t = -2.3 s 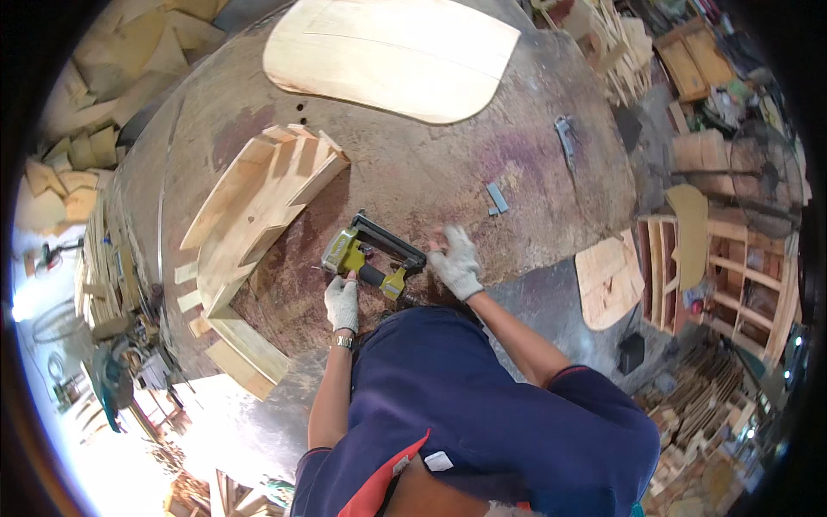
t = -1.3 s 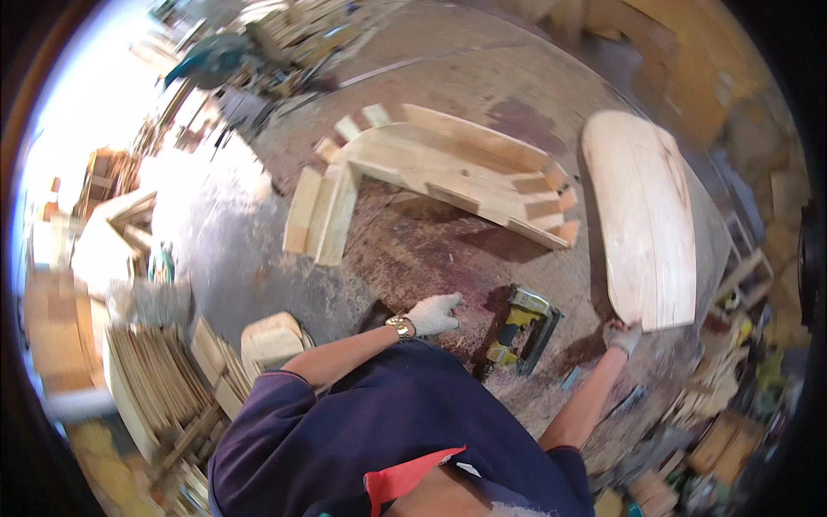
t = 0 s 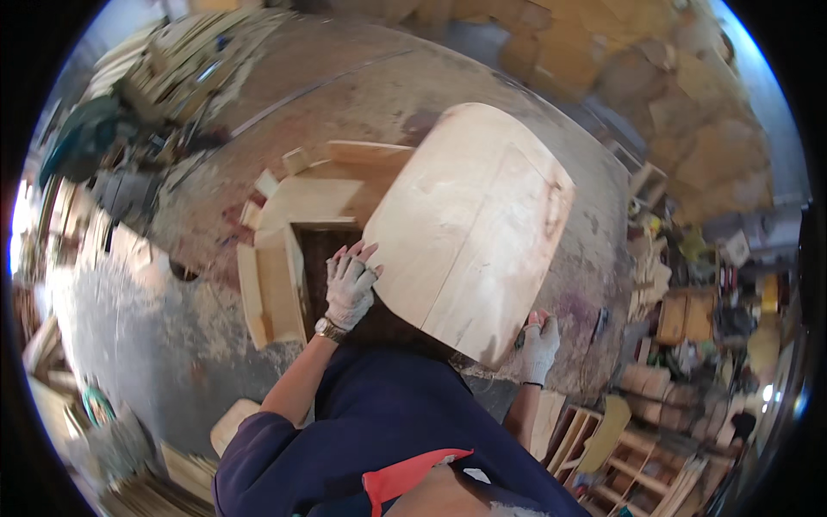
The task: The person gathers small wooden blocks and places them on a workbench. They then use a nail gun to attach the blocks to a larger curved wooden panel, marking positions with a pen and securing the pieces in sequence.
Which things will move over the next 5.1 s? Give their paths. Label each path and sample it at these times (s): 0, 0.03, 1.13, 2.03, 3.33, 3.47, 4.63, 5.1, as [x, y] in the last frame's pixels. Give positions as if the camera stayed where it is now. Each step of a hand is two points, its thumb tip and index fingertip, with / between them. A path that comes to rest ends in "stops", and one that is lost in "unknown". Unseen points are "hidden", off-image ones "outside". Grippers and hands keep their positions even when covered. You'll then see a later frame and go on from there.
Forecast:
rounded plywood panel: [472, 230] [470, 228] [436, 80] [365, 217] [386, 239] [369, 245] stops
left hand: [370, 277]/[381, 269] [368, 278]/[380, 269] [208, 221]/[262, 178] [222, 304]/[209, 294] [247, 310]/[240, 294] [241, 313]/[237, 302] [271, 326]/[269, 325] [269, 328]/[268, 326]
right hand: [535, 315]/[533, 315] [536, 310]/[535, 312] [646, 202]/[636, 170] [490, 246]/[499, 231] [520, 280]/[514, 289] [530, 269]/[528, 274] [527, 229]/[526, 241] [525, 231]/[524, 239]

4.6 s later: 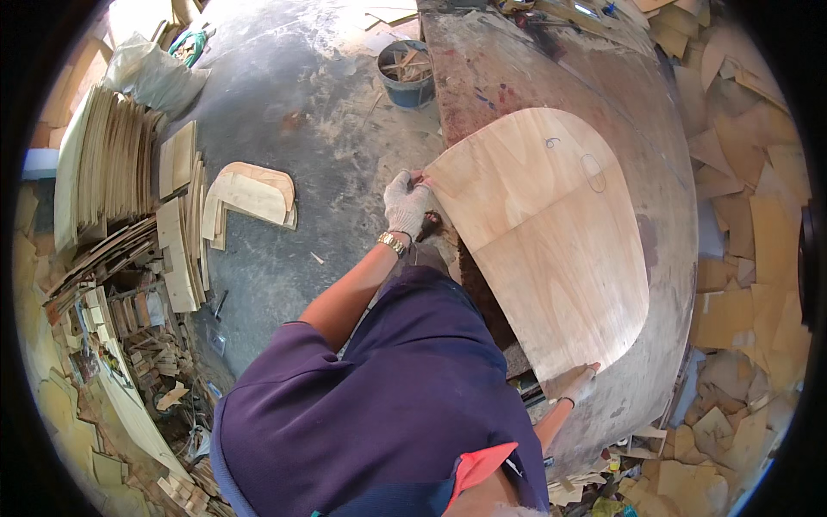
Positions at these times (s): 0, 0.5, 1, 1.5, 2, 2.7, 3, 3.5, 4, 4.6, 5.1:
rounded plywood panel: [545, 239] [548, 239] [521, 234] [521, 217] [549, 240] [522, 189] [527, 165] [531, 160] [538, 164] [552, 229] [536, 230]
yellow nail gun: [525, 388] [525, 388] [525, 388] [533, 393] [501, 400] [522, 251] [486, 206] [486, 194] [483, 192] [558, 305] [542, 423]
left hand: [426, 180]/[423, 176] [424, 178]/[422, 176] [396, 160]/[398, 155] [395, 146]/[394, 144] [432, 182]/[423, 174] [454, 199]/[444, 192] [458, 200]/[442, 190] [459, 200]/[438, 188] [459, 202]/[440, 190] [432, 194]/[420, 184] [464, 188]/[452, 162]
right hand: [599, 362]/[584, 367] [597, 361]/[585, 364] [528, 399]/[525, 404] [501, 361]/[519, 369] [486, 401]/[507, 410] [515, 284]/[547, 268] [490, 241]/[507, 217] [495, 227]/[503, 210] [490, 219]/[501, 205] [540, 320]/[564, 314] [523, 423]/[542, 430]

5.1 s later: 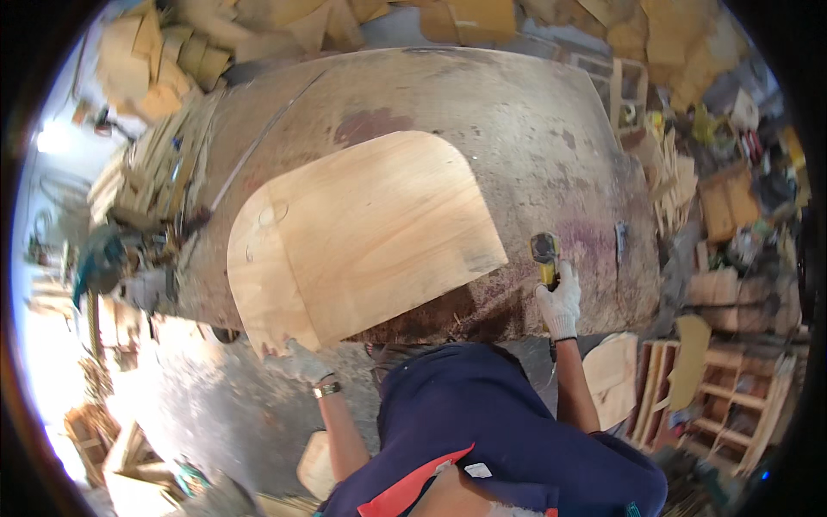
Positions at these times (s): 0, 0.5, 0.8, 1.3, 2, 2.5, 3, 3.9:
rounded plywood panel: [362, 239] [361, 239] [357, 250] [368, 263] [356, 247] [364, 243] [364, 243] [353, 249]
yellow nail gun: [545, 261] [520, 271] [531, 267] stops
blue and silver marker pen: hidden hidden hidden hidden hidden [510, 220] [485, 241] [487, 229]
left hand: [284, 336]/[266, 341] [376, 209]/[361, 202] [405, 181]/[395, 171] [438, 162]/[436, 158] [461, 160]/[453, 158] [508, 193]/[520, 211] [431, 153]/[435, 170] [455, 155]/[427, 165]
right hand: [542, 284]/[559, 259] [496, 299]/[505, 263] [497, 260]/[504, 246] [584, 223]/[588, 219] [612, 199]/[614, 196] [519, 223]/[505, 227] [483, 240]/[483, 240] [487, 237]/[481, 218]

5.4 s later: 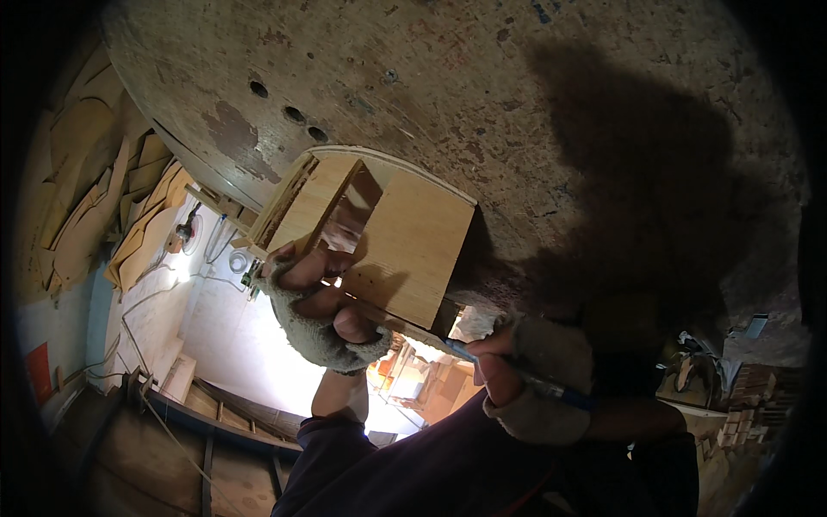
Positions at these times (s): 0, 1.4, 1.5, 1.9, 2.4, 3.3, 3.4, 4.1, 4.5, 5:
rounded plywood panel: [403, 328] [431, 286] [431, 267] [406, 221] [406, 221] [406, 221] [406, 221] [409, 217] [407, 212] [410, 263]
blue and silver marker pen: [517, 371] [556, 385] [560, 411] outside outside hidden hidden hidden hidden hidden
left hand: [349, 313]/[348, 286] [335, 344]/[330, 303] [312, 307]/[322, 277] [358, 411]/[359, 389] [445, 479]/[447, 468] [540, 446]/[508, 462] [542, 445]/[513, 458] [424, 291]/[424, 288] [422, 289]/[427, 289] [391, 281]/[351, 270]
right hand: [481, 366]/[475, 350] [528, 377]/[533, 351] [526, 404]/[542, 377] outside/[509, 507] outside/[457, 508] unknown

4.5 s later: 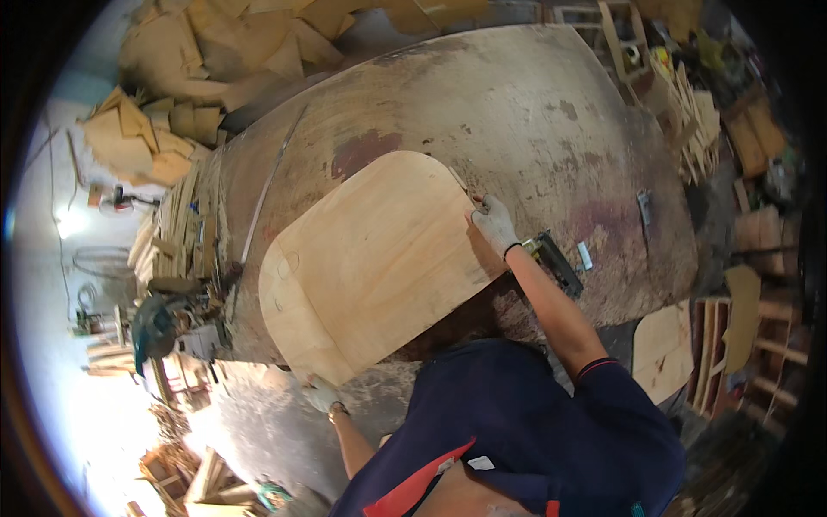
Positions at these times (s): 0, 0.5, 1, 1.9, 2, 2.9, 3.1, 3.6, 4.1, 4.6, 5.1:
rounded plywood panel: [375, 265] [391, 259] [397, 249] [406, 248] [405, 249] [369, 281] [346, 288] [341, 284] [336, 285] stops
curved wooden frame with blocks: [453, 178] [453, 178] [453, 178] [453, 178] [453, 178] hidden hidden [436, 266] stops
left hand: [310, 374]/[307, 385] [404, 231]/[394, 210] [439, 188]/[445, 174] [432, 196]/[441, 189] [432, 197]/[441, 188] [321, 353]/[330, 346] [288, 333]/[289, 335] [438, 298]/[407, 270] [429, 295]/[403, 271] [427, 283]/[386, 256] [423, 263]/[403, 217]
right hand: [468, 212]/[475, 200] [458, 207]/[465, 196] [450, 215]/[454, 214] [450, 219]/[449, 214] [451, 218]/[450, 213] [449, 195]/[451, 216] [442, 234]/[437, 248] [435, 257]/[438, 259] [417, 256]/[428, 262] [506, 271]/[515, 267] [490, 282]/[504, 269]

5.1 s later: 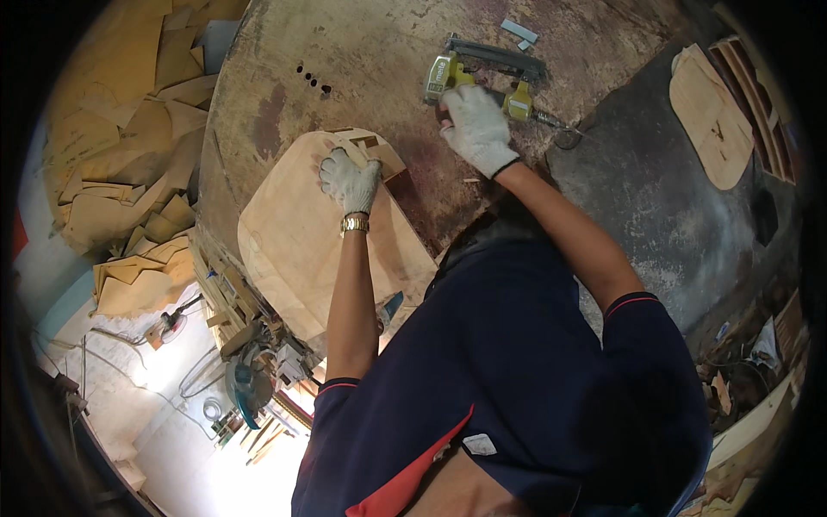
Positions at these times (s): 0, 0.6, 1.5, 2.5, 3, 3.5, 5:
rounded plywood panel: [323, 239] [346, 236] [346, 238] [341, 245] stops
yellow nail gun: [485, 78] [479, 83] [479, 83] [457, 83] [451, 95] [450, 170] [447, 164]
curved wooden frame with blocks: [375, 151] [375, 151] [385, 160] stops
left hand: [377, 162]/[326, 141] [370, 149]/[359, 130] [371, 150]/[362, 135] [374, 172]/[371, 160] [370, 176]/[370, 157] [371, 179]/[367, 156] [365, 182]/[369, 147]
right hand: [446, 129]/[449, 107] [426, 148]/[426, 136] [404, 166]/[400, 143] [461, 80]/[463, 70] [450, 91]/[453, 85] [439, 160]/[441, 166] [436, 153]/[431, 158]

